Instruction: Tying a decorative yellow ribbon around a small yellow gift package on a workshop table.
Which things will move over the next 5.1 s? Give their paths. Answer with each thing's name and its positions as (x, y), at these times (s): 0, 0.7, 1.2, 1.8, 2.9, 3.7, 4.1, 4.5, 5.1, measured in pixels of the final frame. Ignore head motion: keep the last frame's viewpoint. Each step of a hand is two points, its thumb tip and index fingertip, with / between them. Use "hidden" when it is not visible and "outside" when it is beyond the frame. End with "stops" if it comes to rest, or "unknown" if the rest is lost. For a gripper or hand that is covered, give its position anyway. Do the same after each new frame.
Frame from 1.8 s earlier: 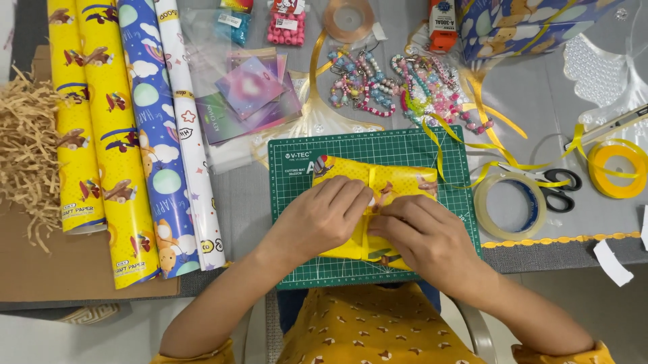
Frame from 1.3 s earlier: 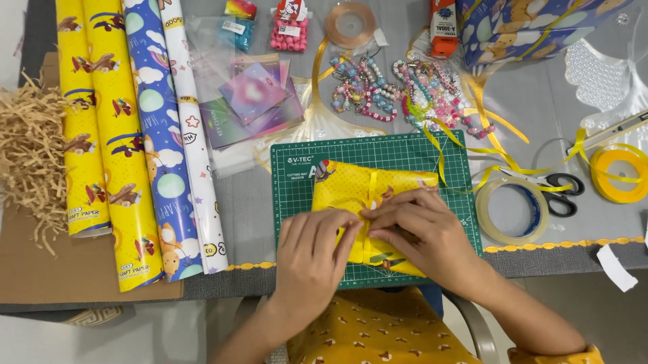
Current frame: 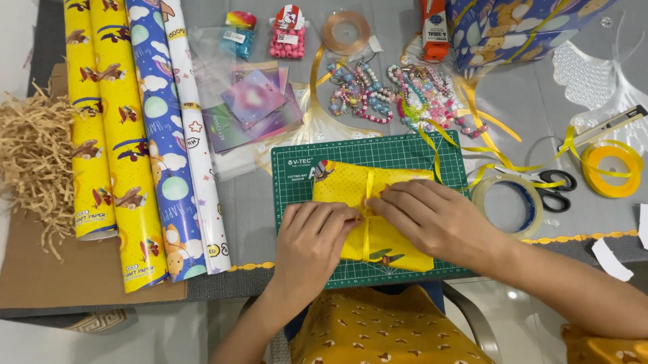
small yellow gift package: (373, 215) (343, 179) (345, 182) (354, 203) (360, 229) stops
yellow ribbon strip: (366, 213) (335, 197) (333, 191) (365, 220) (364, 229) (364, 224) (367, 229) (362, 228) (367, 226)
left hand: (355, 219)/(355, 214) (323, 194)/(325, 196) (325, 193)/(324, 196) (338, 223)/(340, 222) (361, 239)/(367, 233) (344, 221)/(350, 217) (350, 229)/(356, 232) (344, 230)/(354, 228) (365, 231)/(361, 227)
right hand: (386, 212)/(375, 205) (395, 231)/(394, 222) (335, 172)/(333, 164) (399, 211)/(393, 202) (384, 215)/(384, 218) (396, 209)/(402, 210) (390, 204)/(400, 205) (358, 217)/(367, 213) (386, 223)/(378, 213)

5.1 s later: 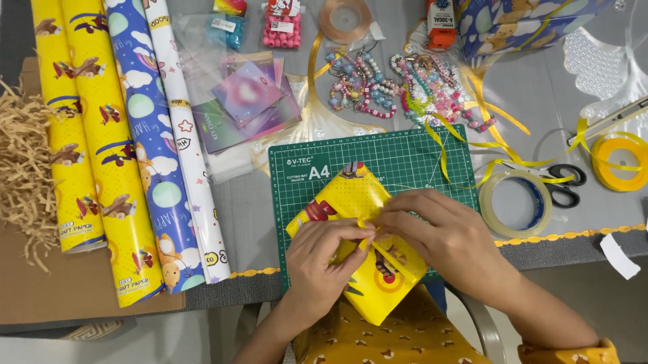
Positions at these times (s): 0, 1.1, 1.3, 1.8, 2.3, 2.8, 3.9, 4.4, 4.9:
small yellow gift package: (363, 241) (367, 245) (368, 241) (372, 238) (372, 243) (372, 245) (382, 243) stops
yellow ribbon strip: (371, 233) (392, 236) (389, 225) (399, 224) (395, 223) (398, 228) (394, 228) stops
left hand: (368, 237)/(364, 234) (386, 229)/(393, 227) (391, 215)/(399, 222) (400, 209)/(406, 211) (397, 210)/(393, 181) (398, 221)/(395, 186) (392, 220)/(398, 206) (392, 220)/(393, 213) (394, 221)/(389, 211)
right hand: (391, 230)/(382, 219) (426, 204)/(423, 200) (428, 203)/(423, 199) (417, 206)/(415, 198) (414, 215)/(410, 205) (414, 215)/(408, 209) (410, 227)/(401, 223) (406, 227)/(399, 224) (418, 231)/(407, 222)

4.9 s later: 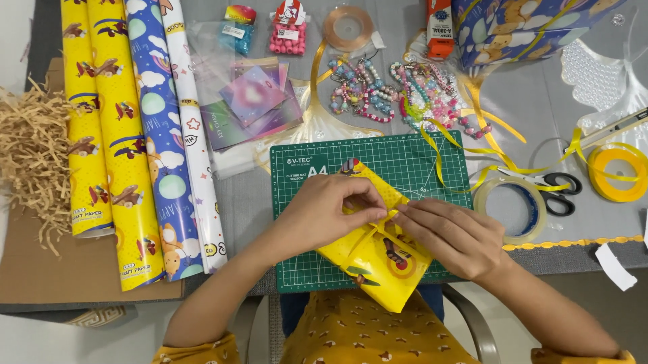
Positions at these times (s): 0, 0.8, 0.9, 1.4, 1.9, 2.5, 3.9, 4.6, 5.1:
small yellow gift package: (374, 235) (373, 234) (371, 239) (372, 237) (366, 243) (371, 236) (383, 247) (391, 241) (387, 240)
yellow ribbon strip: (385, 219) (387, 221) (382, 226) (371, 233) (368, 249) (370, 245) (382, 217) (388, 219) (388, 231)
left hand: (384, 217)/(381, 208) (369, 231)/(372, 220) (365, 238)/(367, 227) (360, 232)/(356, 227) (363, 258)/(351, 260) (368, 238)/(368, 230) (376, 181)/(375, 176) (370, 179)/(368, 177) (365, 225)/(368, 228)
right hand: (407, 228)/(397, 217) (433, 205)/(414, 211) (437, 204)/(414, 214) (390, 254)/(378, 253) (410, 228)/(391, 235) (379, 281)/(369, 268) (407, 194)/(407, 194) (399, 204)/(394, 204) (407, 204)/(397, 206)

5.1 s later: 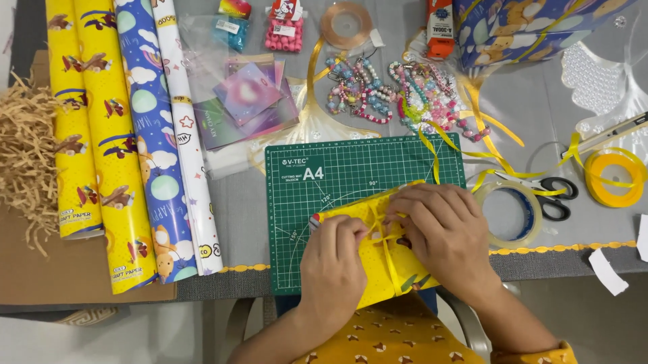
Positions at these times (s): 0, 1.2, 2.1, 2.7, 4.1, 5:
small yellow gift package: (383, 246) (373, 236) (364, 240) (375, 240) (375, 244) (376, 247)
yellow ribbon strip: (384, 237) (375, 237) (368, 238) (373, 234) (367, 257) (380, 255)
left hand: (360, 230)/(363, 233) (358, 213)/(355, 205) (368, 246)/(362, 242) (370, 240)/(374, 237) (354, 259)/(361, 259) (371, 265)/(375, 257)
right hand: (403, 209)/(393, 211) (395, 241)/(391, 243) (393, 237)/(392, 235) (380, 227)/(370, 208) (392, 229)/(373, 214) (380, 262)/(375, 252)

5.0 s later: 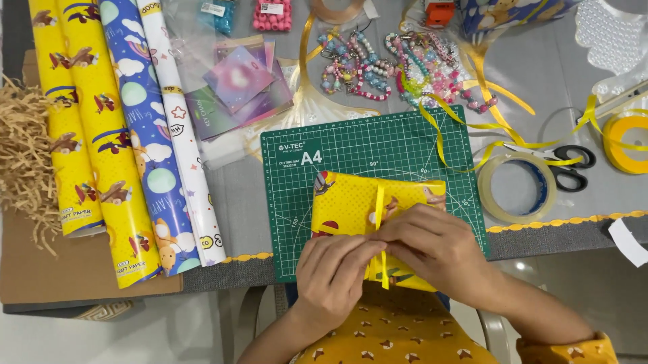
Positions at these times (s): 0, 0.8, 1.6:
left hand: (373, 250)/(376, 242) (359, 233)/(360, 231) (366, 208)/(361, 220)
right hand: (382, 246)/(376, 236) (395, 242)/(393, 241) (387, 261)/(389, 263)

